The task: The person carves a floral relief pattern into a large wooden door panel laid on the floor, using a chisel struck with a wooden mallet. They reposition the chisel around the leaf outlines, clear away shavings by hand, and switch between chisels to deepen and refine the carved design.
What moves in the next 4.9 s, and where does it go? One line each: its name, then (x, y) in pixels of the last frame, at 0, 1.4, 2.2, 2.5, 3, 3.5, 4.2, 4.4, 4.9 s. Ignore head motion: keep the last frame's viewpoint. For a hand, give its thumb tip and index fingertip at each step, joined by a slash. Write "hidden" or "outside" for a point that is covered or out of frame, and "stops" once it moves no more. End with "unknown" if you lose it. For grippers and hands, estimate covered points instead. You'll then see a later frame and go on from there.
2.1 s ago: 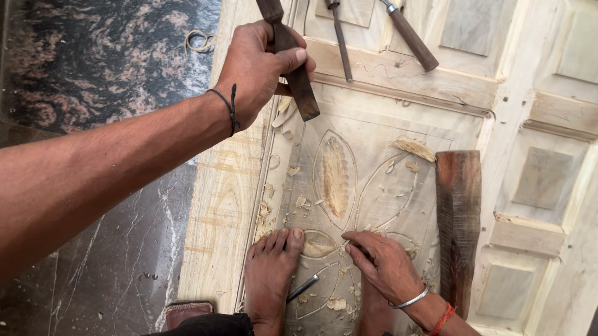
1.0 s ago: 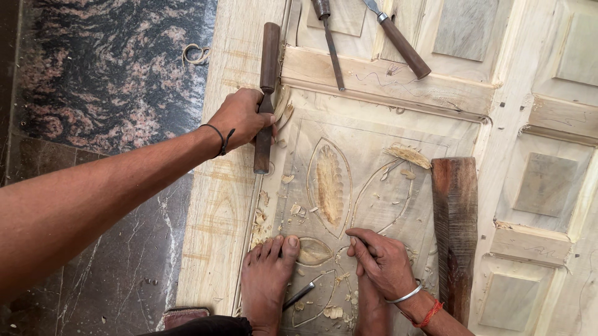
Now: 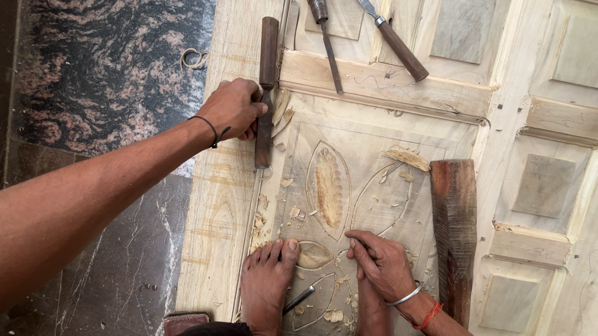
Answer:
wide chisel with dark wooden handle: (266, 93) (242, 86) stops
narrow flat chisel with brown wooden handle: (392, 37) (455, 56) (290, 79) (286, 88) (285, 89) (295, 82) (299, 86) (304, 85) (308, 87)
dark wooden club mallet: (454, 237) (454, 237) (468, 242) (467, 243) (477, 235) (483, 23) (501, 28) hidden hidden
left hand: (263, 107)/(258, 116) (320, 72)/(323, 44) (306, 90)/(307, 79) (299, 94)/(299, 82) (303, 98)/(299, 90) (311, 90)/(309, 79) (315, 95)/(313, 82) (320, 93)/(319, 81) (319, 90)/(319, 84)
right hand: (352, 247)/(347, 237) (368, 229)/(383, 228) (365, 251)/(374, 252) (363, 255)/(371, 256) (360, 252)/(370, 253) (363, 251)/(371, 254) (366, 254)/(374, 260) (364, 254)/(372, 262) (363, 257)/(376, 259)

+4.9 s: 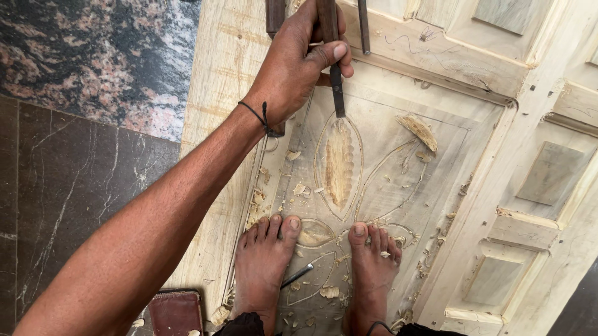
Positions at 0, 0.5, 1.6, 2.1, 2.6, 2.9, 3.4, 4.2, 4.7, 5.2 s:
narrow flat chisel with brown wooden handle: (331, 37) (329, 38) (329, 39) (328, 40) (321, 46) (325, 47) (324, 43) (333, 52) (328, 46) (332, 54)
left hand: (341, 43)/(342, 36) (341, 49)/(341, 39) (341, 48)/(342, 39) (337, 53)/(340, 38) (332, 51)/(333, 38) (334, 53)/(337, 41) (332, 51)/(334, 39) (343, 62)/(344, 47) (338, 54)/(339, 42) (342, 62)/(344, 47)

